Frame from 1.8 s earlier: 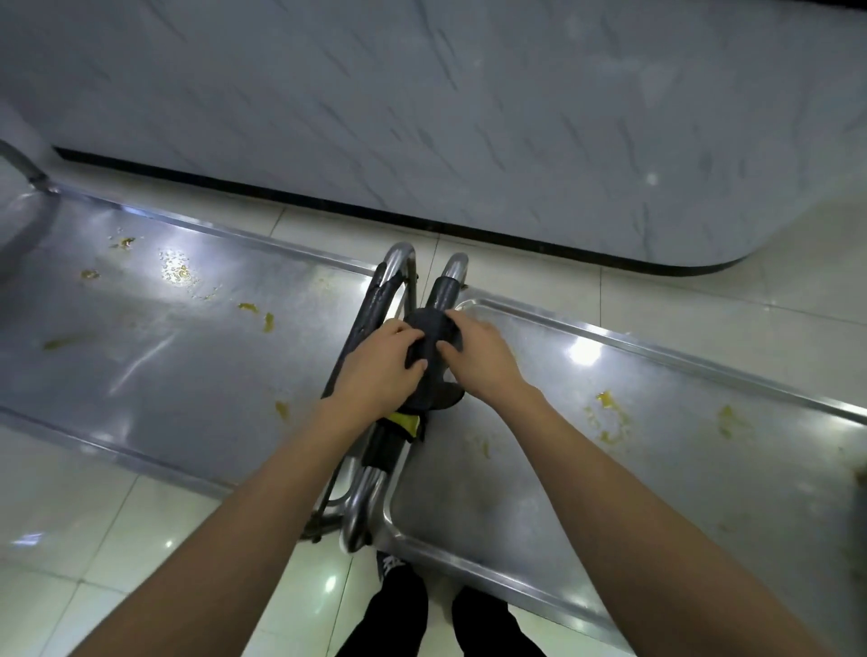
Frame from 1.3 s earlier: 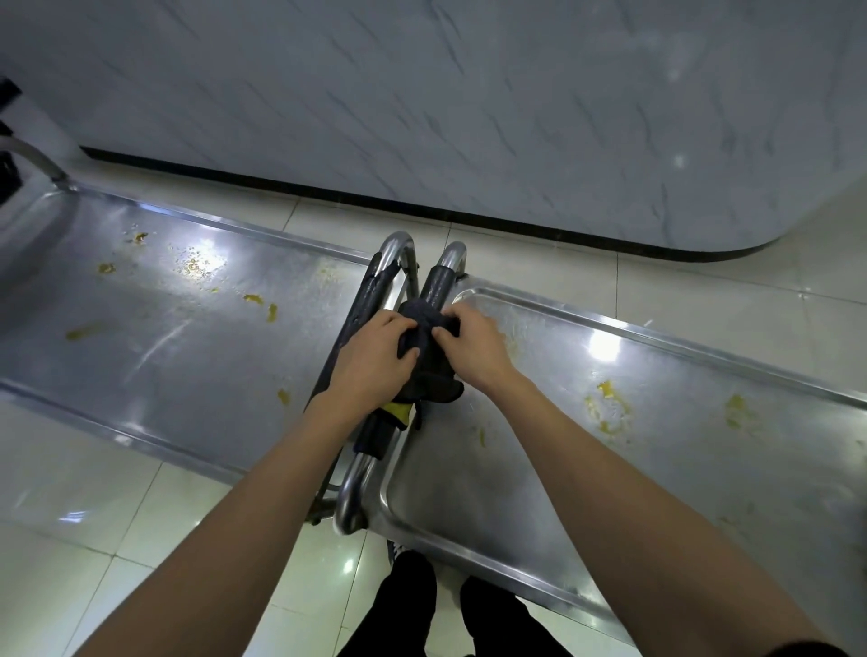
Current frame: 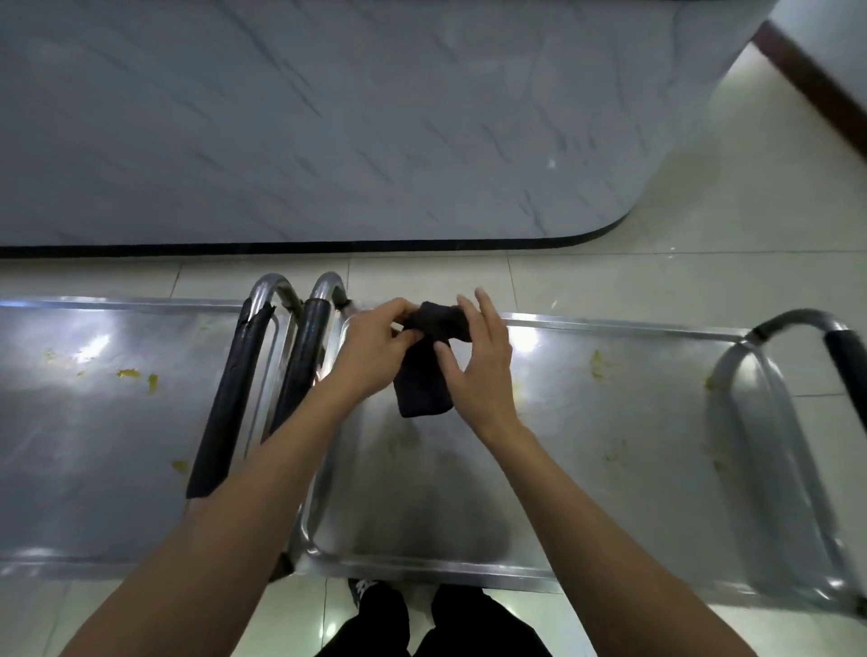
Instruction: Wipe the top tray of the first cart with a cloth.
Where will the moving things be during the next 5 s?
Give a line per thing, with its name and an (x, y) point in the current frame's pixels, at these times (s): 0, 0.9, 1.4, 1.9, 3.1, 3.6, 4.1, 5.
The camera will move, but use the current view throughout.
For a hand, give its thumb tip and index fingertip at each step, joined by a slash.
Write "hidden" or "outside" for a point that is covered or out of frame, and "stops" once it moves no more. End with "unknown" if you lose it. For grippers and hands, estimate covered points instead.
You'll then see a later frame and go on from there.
dark gray and yellow cloth: (425, 356) (428, 358) (409, 327) (421, 387) (378, 336) (422, 329) (531, 334) (391, 359)
left hand: (418, 327)/(427, 316) (408, 353)/(409, 340) (385, 372)/(376, 353) (371, 416)/(370, 398) (367, 414)/(350, 398) (404, 381)/(401, 376) (443, 378)/(438, 365) (367, 421)/(370, 391)
right hand: (443, 343)/(461, 301) (435, 380)/(440, 345) (434, 351)/(426, 330) (406, 413)/(410, 390) (361, 346)/(359, 330) (412, 340)/(406, 323) (522, 341)/(520, 323) (375, 379)/(368, 358)

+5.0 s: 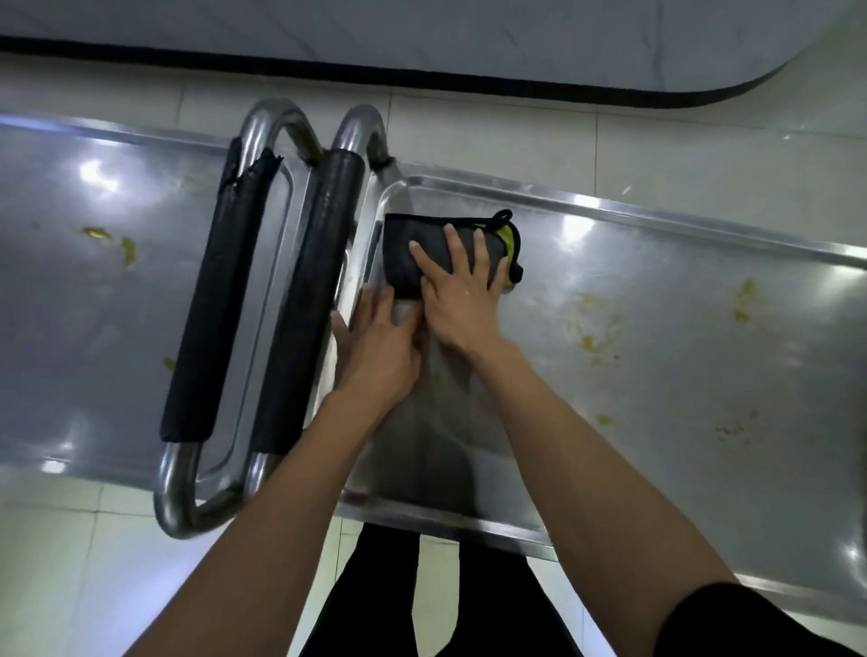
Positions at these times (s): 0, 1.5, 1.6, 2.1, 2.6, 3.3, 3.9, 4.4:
dark gray and yellow cloth: (450, 256) (588, 336) (562, 333) (412, 327) (547, 360) (655, 429) (438, 391) (455, 408)
left hand: (411, 338)/(417, 297) (449, 382)/(437, 344) (424, 384)/(410, 351) (384, 409)/(372, 378) (463, 430)/(447, 396) (551, 473)/(541, 429) (388, 499)/(378, 465) (407, 502)/(408, 475)
right hand: (426, 282)/(418, 249) (563, 355)/(561, 317) (536, 354)/(532, 315) (390, 353)/(379, 317) (529, 383)/(519, 348) (628, 449)/(626, 410) (418, 419)/(404, 382) (441, 432)/(425, 397)

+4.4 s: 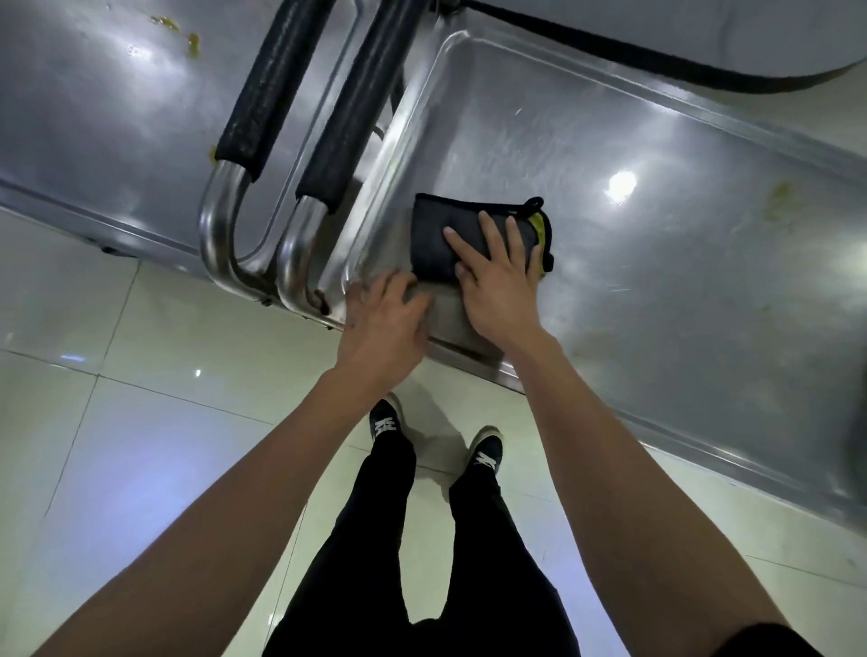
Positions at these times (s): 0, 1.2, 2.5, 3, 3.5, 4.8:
dark gray and yellow cloth: (480, 242) (498, 309) (623, 363) (701, 376) (717, 276) outside
left hand: (419, 319)/(423, 299) (392, 359)/(396, 341) (542, 354)/(530, 338) (636, 342)/(631, 318) (651, 252)/(652, 230) (777, 217)/(775, 195)
right hand: (462, 262)/(453, 230) (476, 339)/(467, 302) (598, 379)/(592, 349) (679, 387)/(678, 354) (691, 286)/(699, 258) outside

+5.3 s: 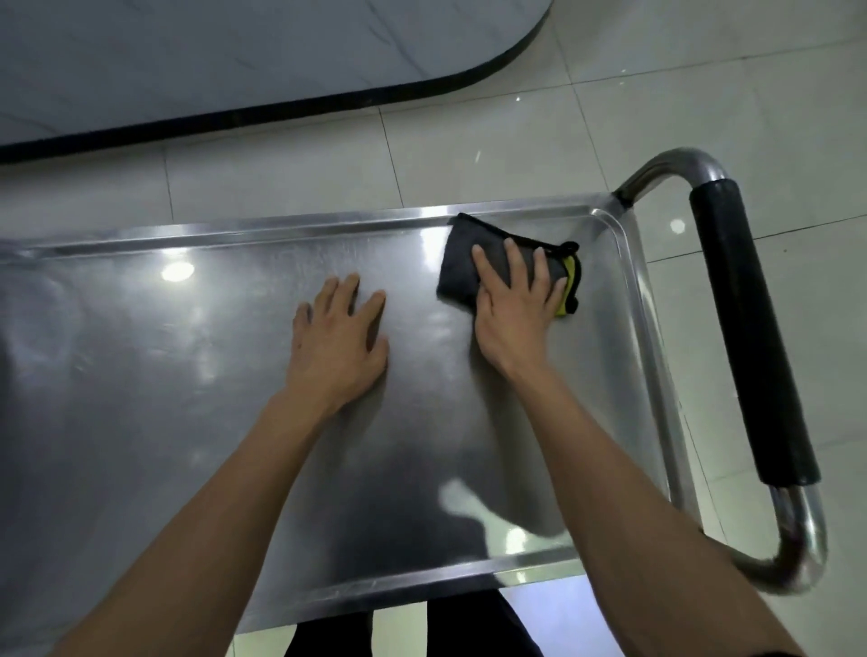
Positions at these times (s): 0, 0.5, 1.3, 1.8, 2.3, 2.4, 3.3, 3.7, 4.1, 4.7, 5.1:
dark gray and yellow cloth: (508, 268) (406, 330) (615, 334) (536, 366) (404, 435) (405, 437) (611, 453) (508, 521) (408, 570) (564, 559) (627, 535)
left hand: (382, 334)/(375, 291) (346, 398)/(333, 346) (406, 413)/(394, 364) (386, 415)/(378, 372) (332, 496)/(328, 443) (337, 500)/(330, 443) (400, 542)/(387, 483) (343, 570)/(363, 522) (316, 618)/(330, 558) (450, 559)/(453, 514) (501, 536)/(505, 505)
right hand: (484, 289)/(482, 250) (377, 347)/(376, 313) (598, 349)/(595, 315) (512, 389)/(510, 349) (380, 462)/(374, 420) (386, 462)/(378, 421) (590, 477)/(587, 434) (483, 547)/(475, 505) (371, 608)/(372, 564) (536, 582)/(539, 541) (602, 552)/(601, 510)

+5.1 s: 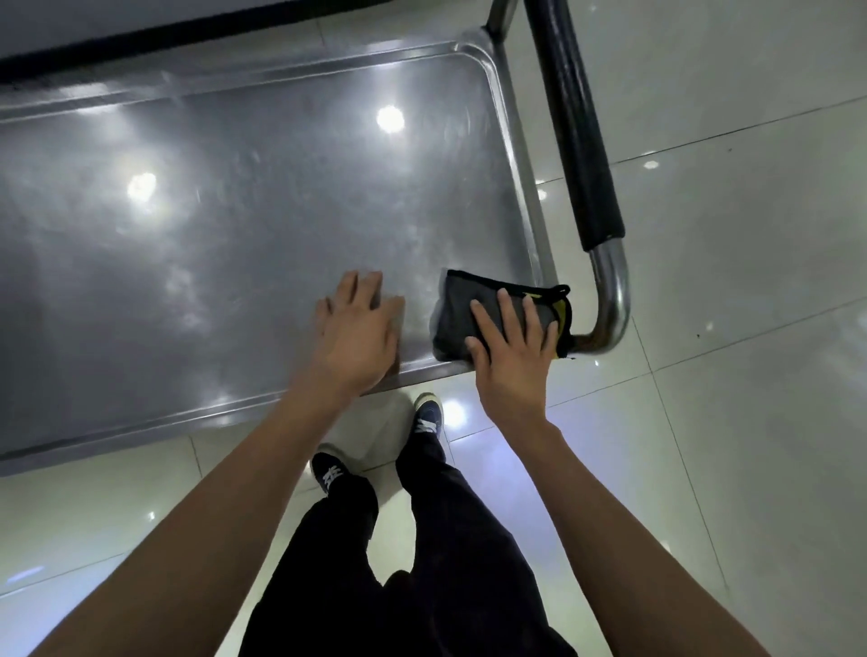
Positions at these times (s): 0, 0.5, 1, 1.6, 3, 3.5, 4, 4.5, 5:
dark gray and yellow cloth: (501, 318) (481, 253) (444, 70) (468, 189) (402, 112) (383, 92) (426, 289) (417, 341) (374, 255)
left hand: (388, 324)/(396, 306) (381, 218)/(377, 186) (386, 211)/(377, 168) (388, 206)/(378, 162) (344, 226)/(323, 181) (348, 228)/(328, 179) (345, 230)/(325, 180) (327, 253)/(299, 213) (300, 261)/(267, 220)
right hand: (479, 334)/(481, 303) (458, 270)/(461, 240) (424, 78)/(424, 54) (447, 206)/(442, 177) (381, 125)/(382, 97) (365, 109)/(361, 81) (407, 312)/(399, 282) (398, 368)/(389, 335) (353, 276)/(344, 244)

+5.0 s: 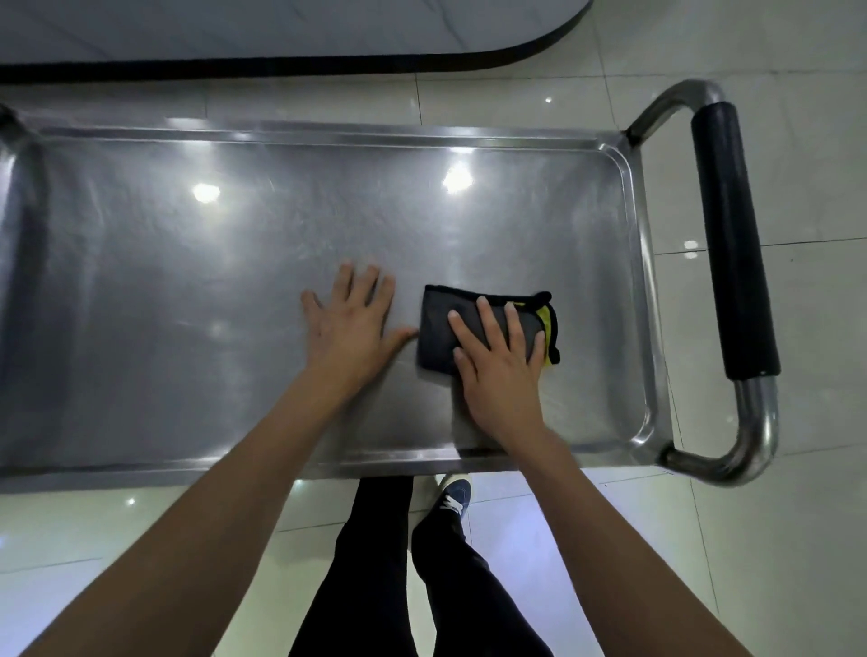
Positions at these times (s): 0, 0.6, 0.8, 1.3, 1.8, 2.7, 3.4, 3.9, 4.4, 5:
dark gray and yellow cloth: (486, 333) (464, 147) (467, 172) (479, 348) (457, 429) (386, 262) (388, 176) (379, 376) (346, 428) (337, 248)
left hand: (412, 325)/(384, 277) (409, 326)/(397, 277) (414, 320)/(401, 273) (395, 314)/(395, 267) (383, 329)/(377, 280) (319, 303)/(314, 260) (318, 303)/(315, 259) (314, 309)/(313, 260) (267, 323)/(257, 269) (261, 320)/(248, 267)
right hand: (462, 350)/(457, 316) (443, 155)/(444, 129) (448, 183)/(449, 155) (455, 368)/(451, 332) (431, 453)/(425, 415) (361, 276)/(363, 243) (364, 192)/(359, 162) (354, 400)/(351, 361) (318, 448)/(322, 406) (308, 262)/(310, 228)

